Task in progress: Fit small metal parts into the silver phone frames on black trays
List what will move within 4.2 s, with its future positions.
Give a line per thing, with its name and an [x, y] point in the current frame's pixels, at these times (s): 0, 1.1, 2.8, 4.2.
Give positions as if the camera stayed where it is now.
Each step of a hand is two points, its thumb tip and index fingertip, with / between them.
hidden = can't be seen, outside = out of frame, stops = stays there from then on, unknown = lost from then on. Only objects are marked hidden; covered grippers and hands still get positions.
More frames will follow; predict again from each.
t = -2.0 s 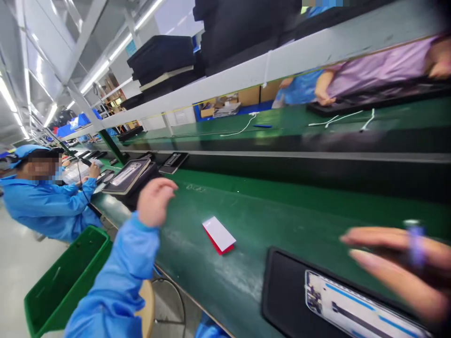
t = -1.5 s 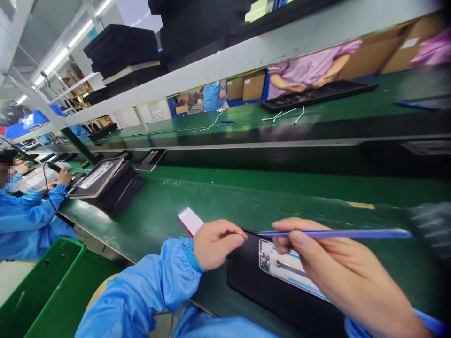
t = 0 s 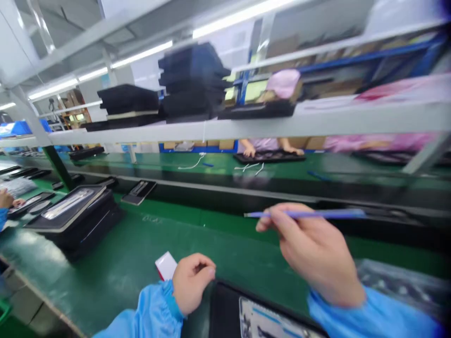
blue pry tool: [307, 215] [289, 144] [428, 302] hidden
black tray with silver phone frame: [264, 316] [264, 316] [264, 316] outside
left hand: [218, 267]/[218, 271] [202, 255]/[203, 258] [200, 271]/[198, 267] [221, 301]/[224, 298]
right hand: [269, 206]/[264, 217] [270, 137]/[268, 133] [418, 305]/[441, 317] unknown

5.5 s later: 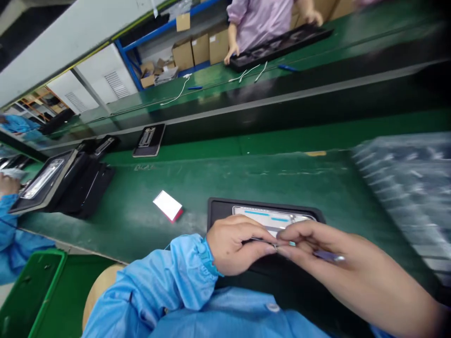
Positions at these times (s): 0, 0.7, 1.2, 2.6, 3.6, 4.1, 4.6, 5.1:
blue pry tool: [321, 253] [320, 300] [293, 239] [288, 245] [338, 223] [336, 225] [322, 230] [332, 230]
black tray with silver phone frame: [266, 230] [266, 230] [275, 241] [273, 239] [272, 240] [277, 242] stops
thin metal-tipped part: [277, 245] [278, 255] [273, 225] [275, 223] [283, 224] stops
left hand: [281, 248]/[277, 241] [279, 257]/[279, 256] [272, 258]/[264, 230] [269, 255]/[264, 231] stops
right hand: [268, 241]/[275, 245] [293, 265]/[276, 253] [300, 226]/[283, 223] [292, 231]/[285, 224] [321, 227]/[303, 220] [297, 222]/[294, 225] [294, 224]/[286, 224] [296, 223]/[291, 224]

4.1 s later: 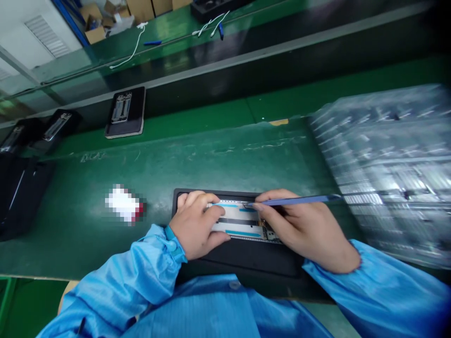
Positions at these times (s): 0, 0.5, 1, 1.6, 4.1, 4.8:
blue pry tool: [292, 201] [280, 208] [288, 207] [288, 209] hidden [238, 224]
small red and white notepad: [125, 204] [125, 204] [125, 204] [125, 204] [130, 213] [169, 253]
black tray with silver phone frame: [238, 230] [238, 229] [239, 230] [239, 231] [89, 123] [89, 123]
left hand: [227, 235]/[224, 214] [229, 236]/[225, 216] [229, 236]/[225, 216] [229, 235]/[226, 216] [129, 206]/[125, 194] [172, 228]/[170, 216]

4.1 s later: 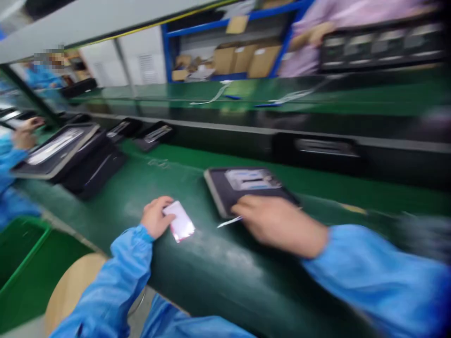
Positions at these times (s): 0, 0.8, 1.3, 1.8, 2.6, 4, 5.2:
blue pry tool: hidden [285, 291] [397, 303] outside outside outside hidden
small red and white notepad: [179, 222] [220, 270] [161, 202] [171, 201] stops
black tray with silver phone frame: hidden [271, 256] [266, 259] [266, 259] [272, 260] [288, 264] [288, 264]
left hand: [173, 214]/[172, 202] [224, 256]/[220, 243] [170, 189]/[164, 185] [186, 201]/[181, 194] [259, 247]/[258, 245] outside outside

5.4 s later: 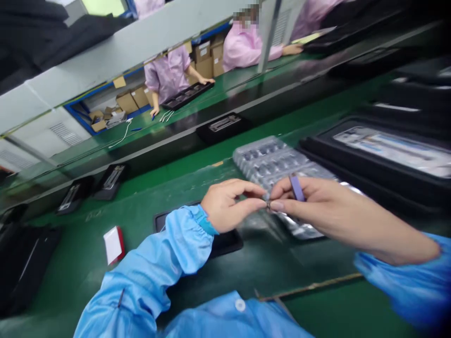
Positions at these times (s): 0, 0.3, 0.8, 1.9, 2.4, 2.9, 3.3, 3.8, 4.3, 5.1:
blue pry tool: [297, 188] [228, 215] [220, 281] [218, 254] [227, 221] [223, 246] [219, 271] [213, 244] [210, 240] [214, 243]
black tray with silver phone frame: [199, 230] [199, 230] [199, 230] [199, 230] [206, 253] [196, 246] [196, 246] [199, 252] [200, 251] [202, 253]
thin metal-tipped part: [268, 202] [219, 243] [203, 258] [206, 232] [215, 224] [206, 244] [208, 246] [206, 233] stops
left hand: [266, 200]/[264, 194] [217, 233]/[218, 232] [205, 258]/[200, 255] [203, 231]/[196, 223] [205, 265]/[199, 236] [204, 243]/[205, 245] [207, 251]/[212, 253] [193, 241]/[195, 232] [196, 241]/[199, 233] [196, 243]/[197, 233]
right hand: [263, 203]/[270, 203] [208, 232]/[219, 233] [212, 268]/[197, 257] [212, 236]/[204, 234] [207, 226]/[211, 226] unknown

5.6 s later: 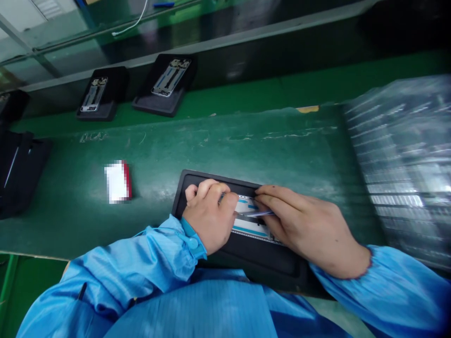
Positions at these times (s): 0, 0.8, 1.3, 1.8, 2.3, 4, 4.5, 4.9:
blue pry tool: [256, 214] [254, 200] [260, 194] [282, 198] [311, 204] hidden [196, 249] [301, 228]
small red and white notepad: [118, 182] [118, 182] [118, 182] [118, 182] [118, 182] [118, 182] [118, 182] [118, 193]
black tray with silver phone frame: [240, 225] [238, 223] [240, 221] [238, 220] [237, 220] hidden [223, 61] [223, 61]
black tray with silver phone frame: hidden hidden hidden hidden hidden hidden [255, 209] [244, 210]
thin metal-tipped part: [250, 201] hidden hidden [261, 192] [261, 192] hidden hidden hidden
right hand: [261, 203]/[254, 197] [266, 197]/[254, 194] [263, 192]/[252, 192] unknown

